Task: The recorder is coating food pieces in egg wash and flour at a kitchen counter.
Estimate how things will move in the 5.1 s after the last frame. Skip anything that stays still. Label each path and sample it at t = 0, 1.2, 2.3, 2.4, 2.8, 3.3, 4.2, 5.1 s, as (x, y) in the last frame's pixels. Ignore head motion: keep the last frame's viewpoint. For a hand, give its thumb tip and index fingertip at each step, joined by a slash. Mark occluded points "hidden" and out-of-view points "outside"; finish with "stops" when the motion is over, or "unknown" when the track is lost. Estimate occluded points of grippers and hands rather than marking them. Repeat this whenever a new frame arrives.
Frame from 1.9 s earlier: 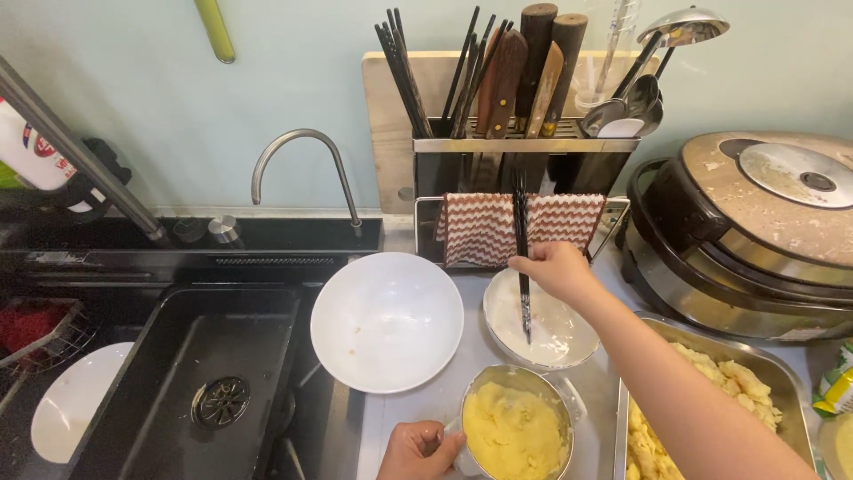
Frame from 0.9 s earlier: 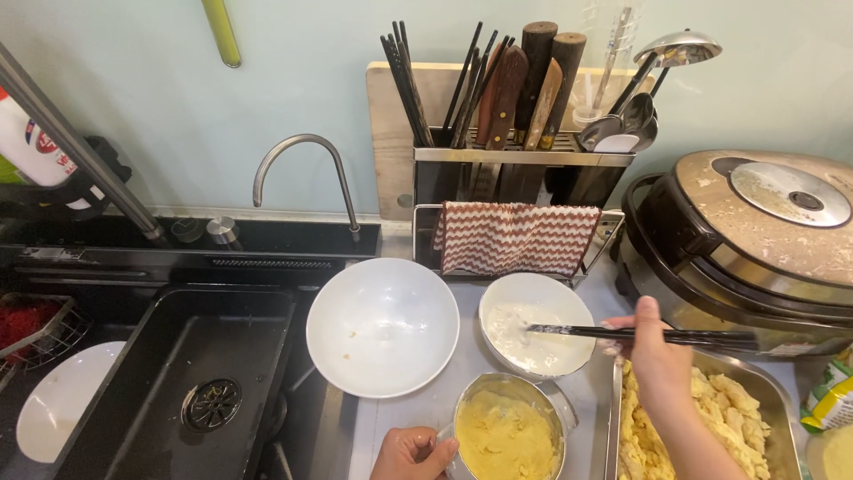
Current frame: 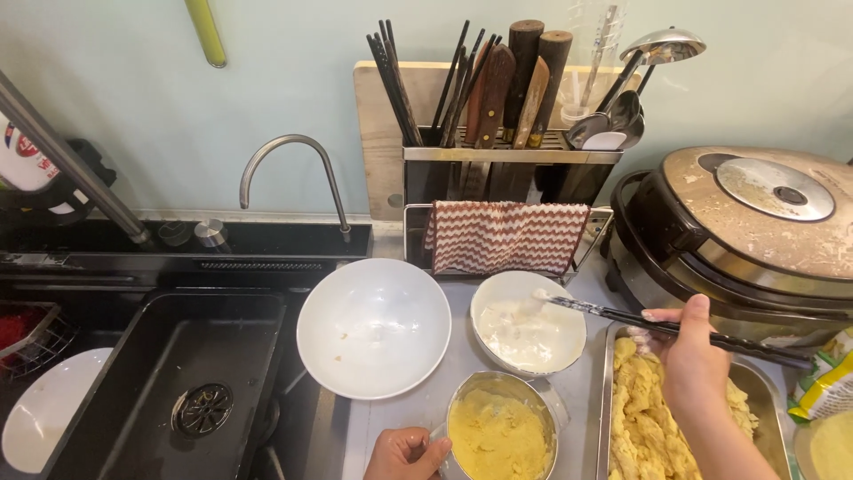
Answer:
pair of black chopsticks: (673, 328) (685, 343) (507, 257) stops
short chicken strip: (536, 301) (530, 329) (469, 423) (469, 423) hidden hidden hidden hidden
left hand: (445, 442)/(430, 466) (445, 439)/(422, 465) (442, 437)/(420, 465) (442, 438)/(419, 466) (441, 439)/(412, 465) (442, 439)/(410, 466) (442, 439)/(411, 466) (444, 441)/(417, 467)
right hand: (704, 299)/(657, 317) (753, 307)/(695, 335) (512, 277)/(528, 251) (508, 326)/(512, 330) (470, 469)/(459, 452) (473, 446)/(463, 408) (471, 448)/(458, 411) (465, 442)/(455, 401)

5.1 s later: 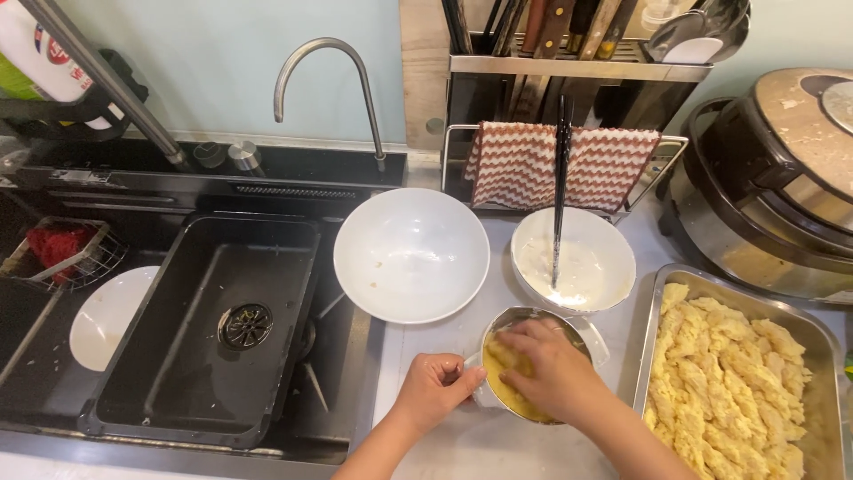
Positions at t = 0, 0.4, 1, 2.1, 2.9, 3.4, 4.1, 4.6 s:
pair of black chopsticks: (560, 191) (560, 191) (560, 191) (560, 191) (563, 194) (682, 222) (715, 253) (646, 278)
right hand: (504, 376)/(495, 336) (507, 377)/(496, 346) (507, 372)/(498, 342) (604, 323)/(592, 292) (555, 200)/(560, 208) (635, 220)/(631, 223) (683, 229)/(671, 238) (603, 274)/(598, 274)

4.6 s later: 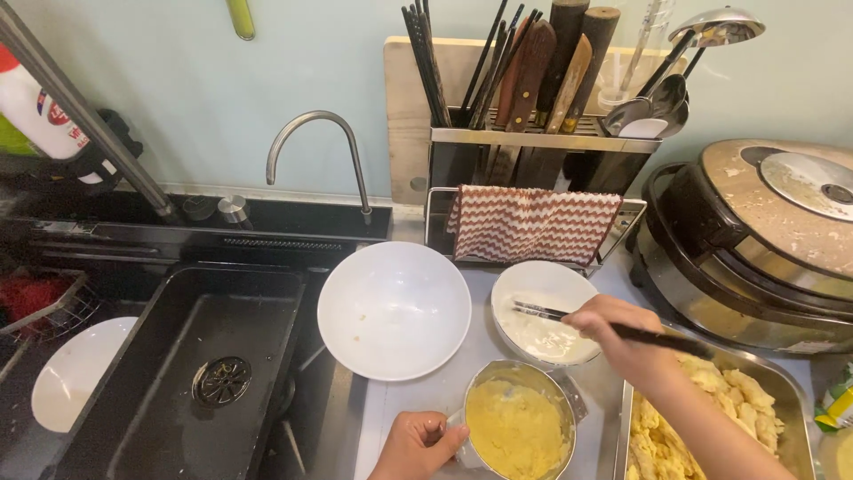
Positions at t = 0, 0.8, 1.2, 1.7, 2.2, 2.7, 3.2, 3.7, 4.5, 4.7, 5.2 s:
pair of black chopsticks: (613, 329) (746, 321) (766, 323) (780, 323) (791, 319) (791, 318) (796, 318) (721, 328) (640, 267) (570, 253) (532, 245)
long chicken strip: hidden (584, 285) (595, 294) (602, 294) (602, 297) (604, 297) (605, 298) (549, 335) (492, 411) stops
left hand: (464, 431)/(438, 455) (464, 427)/(452, 449) (464, 425)/(458, 446) (463, 424)/(449, 447) (462, 424)/(449, 448) (463, 421)/(452, 445) (465, 423)/(453, 447) (469, 424)/(447, 449) (468, 423)/(444, 448) (469, 421)/(445, 446) (466, 420)/(437, 443)
right hand: (574, 326)/(570, 325) (789, 293)/(728, 308) (803, 286)/(742, 309) (816, 283)/(753, 307) (818, 276)/(752, 305) (812, 271)/(744, 303) (813, 272)/(750, 304) (827, 293)/(757, 334) (618, 226)/(606, 275) (541, 227)/(556, 269) (492, 416)/(504, 452)

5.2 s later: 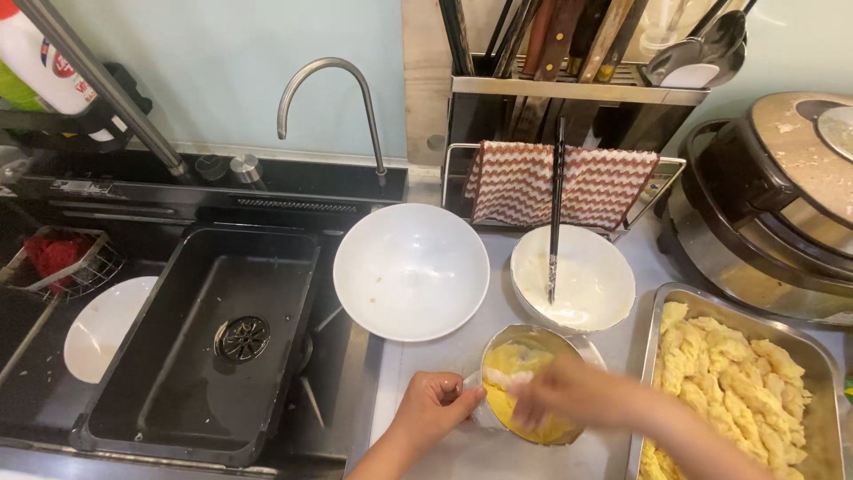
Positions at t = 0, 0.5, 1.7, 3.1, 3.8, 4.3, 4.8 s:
right hand: (510, 387)/(521, 423) (513, 386)/(514, 350) (508, 404)/(501, 348) (510, 396)/(495, 361) (505, 404)/(494, 381) (508, 393)/(502, 349) (508, 396)/(496, 374)

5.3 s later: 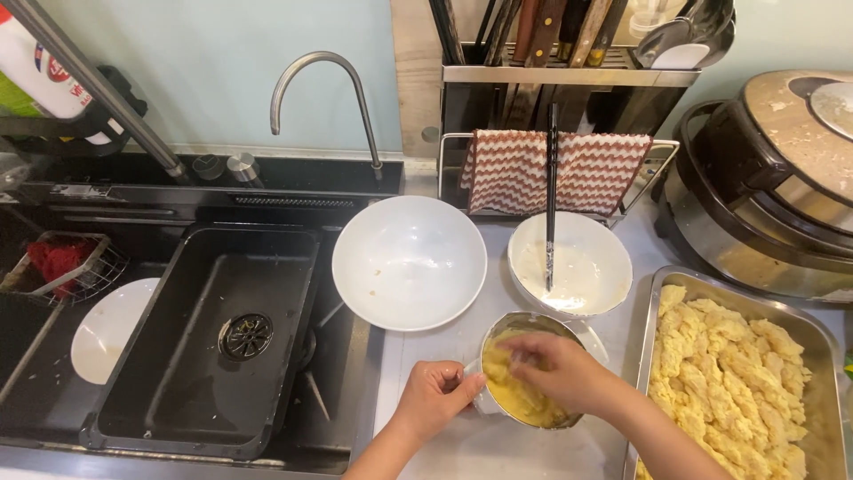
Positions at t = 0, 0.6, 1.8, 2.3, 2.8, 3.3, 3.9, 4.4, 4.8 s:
pair of black chopsticks: (552, 196) (552, 196) (552, 196) (552, 196) (552, 196) (552, 196) (553, 200) (703, 222) (679, 231)
long chicken strip: (501, 360) (533, 360) hidden hidden hidden hidden hidden hidden hidden
right hand: (515, 372)/(500, 347) (533, 339)/(509, 336) (730, 381)/(728, 344) (524, 367)/(525, 352) (540, 365)/(518, 355) (532, 366)/(517, 356) (553, 207)/(571, 200) (640, 211)/(646, 238) (634, 219)/(628, 222)

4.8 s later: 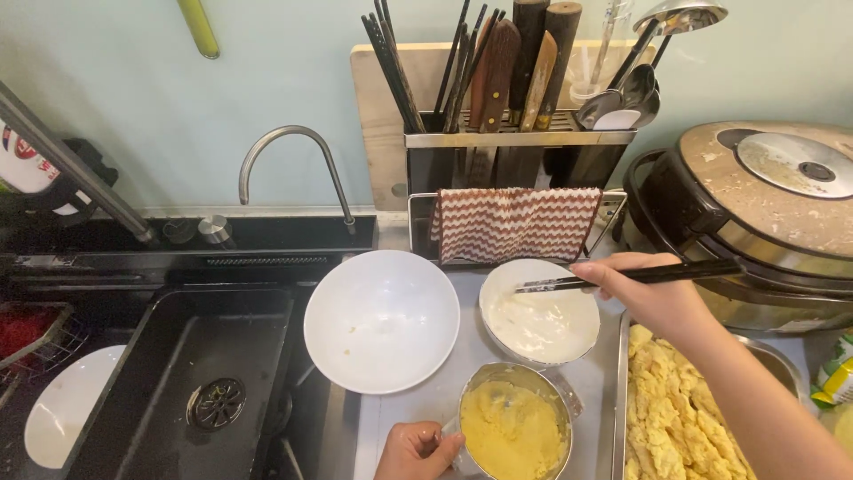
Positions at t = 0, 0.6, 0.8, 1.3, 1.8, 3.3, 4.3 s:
pair of black chopsticks: (629, 277) (614, 285) (614, 299) (625, 286) (615, 286) (610, 291) (610, 299)
right hand: (583, 271)/(580, 272) (568, 283)/(565, 280) (569, 297)/(571, 299) (582, 281)/(576, 280) (587, 263)/(570, 277) (587, 264)/(566, 285) (589, 272)/(567, 291)

